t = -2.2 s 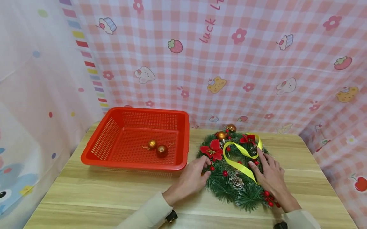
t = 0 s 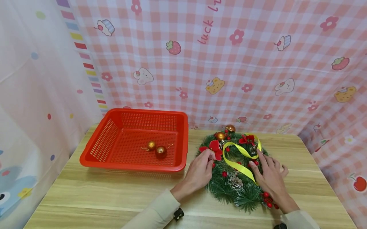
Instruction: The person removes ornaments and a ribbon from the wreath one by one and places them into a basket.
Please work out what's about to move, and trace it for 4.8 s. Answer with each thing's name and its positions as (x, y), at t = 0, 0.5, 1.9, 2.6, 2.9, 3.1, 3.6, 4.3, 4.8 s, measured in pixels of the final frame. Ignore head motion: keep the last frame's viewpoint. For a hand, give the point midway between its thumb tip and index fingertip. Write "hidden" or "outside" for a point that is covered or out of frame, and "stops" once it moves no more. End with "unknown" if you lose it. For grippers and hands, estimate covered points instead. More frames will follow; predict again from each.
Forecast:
left hand: (212, 158) (211, 159) (206, 166) (203, 169) (204, 166) (206, 164) (206, 163) (215, 161) (213, 160)

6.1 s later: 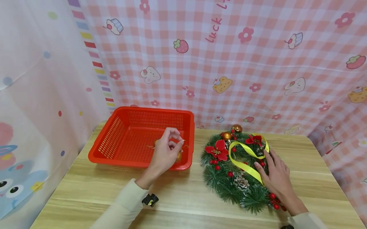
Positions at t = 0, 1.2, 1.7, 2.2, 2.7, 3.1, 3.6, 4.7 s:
small glittery gold bauble: (179, 156) (160, 154) hidden hidden hidden hidden hidden hidden
matte orange-gold bauble: (227, 136) (227, 136) (227, 136) (227, 136) (224, 138) (224, 137) (224, 138) (220, 147)
shiny copper bauble: (236, 129) (236, 129) (236, 129) (236, 129) (233, 128) (233, 129) (233, 129) (214, 136)
left hand: (182, 138) (163, 136) (175, 140) (193, 147) stops

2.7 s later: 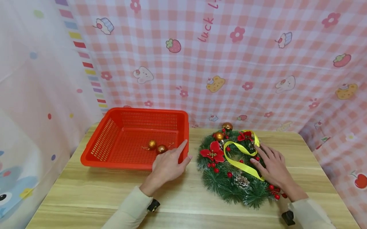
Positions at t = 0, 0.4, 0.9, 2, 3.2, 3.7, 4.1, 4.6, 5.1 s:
matte orange-gold bauble: (218, 137) (219, 136) (218, 137) (215, 146) (214, 147) (213, 153) (214, 161) stops
shiny copper bauble: (227, 127) (227, 128) (227, 128) (209, 135) (207, 135) (200, 141) (196, 148) stops
left hand: (189, 146) (188, 146) (189, 147) (188, 147) (188, 146) (188, 146) (188, 146) (208, 151) (218, 156)
right hand: (249, 151) (243, 152) (215, 164) (231, 179) (257, 161) (256, 158) (254, 153) (254, 150) (253, 150)

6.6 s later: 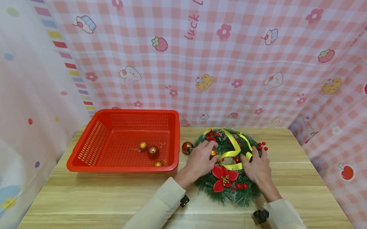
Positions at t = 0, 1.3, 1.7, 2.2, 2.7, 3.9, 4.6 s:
matte orange-gold bauble: (213, 153) (215, 151) (221, 152) (219, 150) (214, 147) (212, 145) (203, 142)
left hand: (216, 150) (218, 149) (224, 151) (222, 147) (217, 144) (215, 141) (206, 138)

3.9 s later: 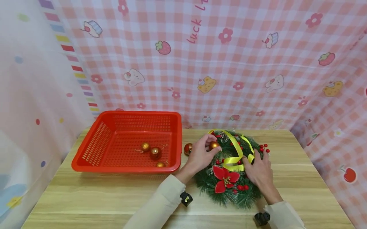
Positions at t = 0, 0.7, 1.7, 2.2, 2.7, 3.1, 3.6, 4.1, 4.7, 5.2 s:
matte orange-gold bauble: (214, 146) (204, 143) (182, 138) (170, 138) (158, 139) (158, 142) (161, 146) (166, 148) stops
shiny copper bauble: (189, 149) (189, 149) (189, 149) (189, 149) (189, 149) (189, 149) (189, 149) (189, 149) (187, 156) (186, 157)
left hand: (217, 143) (208, 139) (184, 134) (173, 134) (162, 135) (160, 136) (161, 137) (174, 144) (180, 152) (180, 153)

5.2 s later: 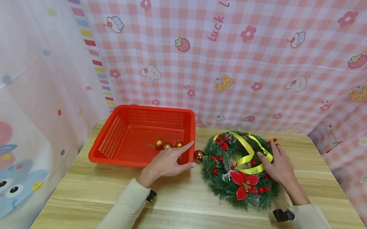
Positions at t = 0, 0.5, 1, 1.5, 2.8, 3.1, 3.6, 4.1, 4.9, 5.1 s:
shiny copper bauble: (198, 156) (199, 156) (198, 159) (200, 168) (202, 171) (202, 171) (203, 170) (204, 170) (205, 171) (206, 173)
left hand: (194, 151) (194, 151) (194, 151) (194, 151) (194, 150) (205, 155) (214, 161) (210, 163) (212, 164) (214, 165)
right hand: (261, 146) (254, 162) (254, 159) (256, 155) (254, 152) stops

